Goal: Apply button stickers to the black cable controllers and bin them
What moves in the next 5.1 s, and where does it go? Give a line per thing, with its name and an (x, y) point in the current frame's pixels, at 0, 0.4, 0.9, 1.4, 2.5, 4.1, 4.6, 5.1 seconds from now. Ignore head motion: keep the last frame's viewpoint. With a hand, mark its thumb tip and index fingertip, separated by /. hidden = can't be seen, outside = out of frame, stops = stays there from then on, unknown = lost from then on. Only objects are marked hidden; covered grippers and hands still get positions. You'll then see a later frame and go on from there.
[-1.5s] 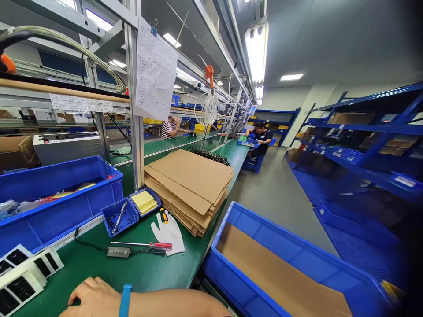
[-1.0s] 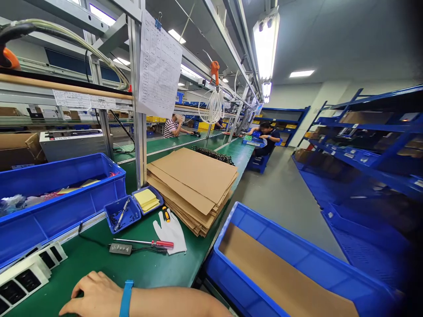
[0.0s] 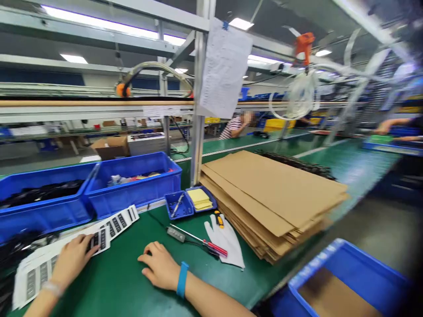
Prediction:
stack of white sheets with black button stickers: (73, 250) (79, 253) (74, 254) (69, 255) (80, 233) (89, 231) (75, 240) (84, 235)
left hand: (94, 243)/(93, 236) (93, 261)/(95, 242) unknown
right hand: (142, 274)/(138, 261) (145, 269)/(137, 262) (136, 279)/(135, 262) (84, 274)/(77, 234) (99, 217)/(99, 213) (82, 239)/(88, 221) (84, 242)/(88, 227) (83, 228)/(89, 223)

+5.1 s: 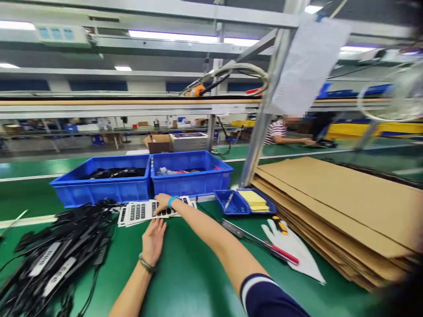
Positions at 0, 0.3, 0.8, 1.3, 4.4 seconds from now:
stack of white sheets with black button stickers: (153, 211) (156, 209) (158, 209) (170, 235) hidden
small piece of button sticker sheet: hidden hidden (149, 202) (168, 216) (211, 232)
left hand: (156, 223)/(156, 218) (156, 221)/(157, 218) (158, 218)/(152, 212) (160, 219)/(158, 210) unknown
right hand: (150, 206)/(153, 203) (149, 202)/(151, 198) (148, 210)/(150, 200) (158, 207)/(160, 205) (212, 225)/(208, 222)

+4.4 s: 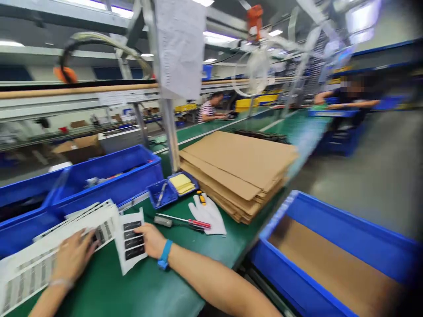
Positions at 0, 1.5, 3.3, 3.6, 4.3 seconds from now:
stack of white sheets with black button stickers: hidden (52, 261) (47, 270) (54, 265) (64, 238)
small piece of button sticker sheet: (131, 240) (102, 267) (106, 276) (106, 271) (89, 257)
right hand: (131, 232)/(129, 230) (94, 213)/(100, 212) (83, 266)/(80, 240) (82, 252)/(77, 236) (83, 237)/(76, 226)

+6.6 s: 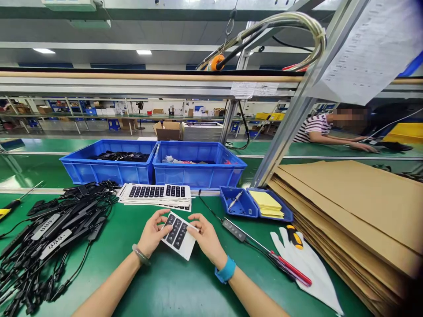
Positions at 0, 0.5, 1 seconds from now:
small piece of button sticker sheet: (179, 234) (184, 252) (182, 248)
left hand: (172, 224)/(170, 211) (183, 244)/(185, 239) (183, 239)/(184, 235)
right hand: (187, 226)/(188, 220) (185, 232)/(184, 229) (184, 233)/(181, 232)

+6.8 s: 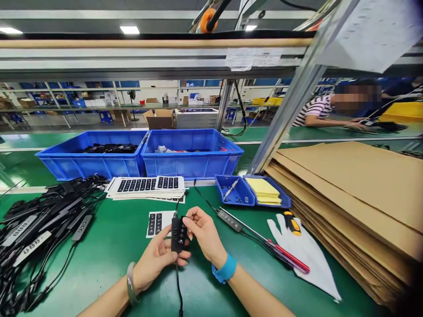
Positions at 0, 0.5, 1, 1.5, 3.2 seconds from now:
black cable controller: (176, 234) (177, 237) (176, 236) (177, 237) (171, 241)
black button sticker: (182, 232) (177, 236) (177, 236) (177, 237) (172, 239)
right hand: (183, 217)/(187, 219) (178, 222)/(182, 223) (179, 222)/(182, 224) (177, 224)/(181, 223) (174, 230)/(171, 224)

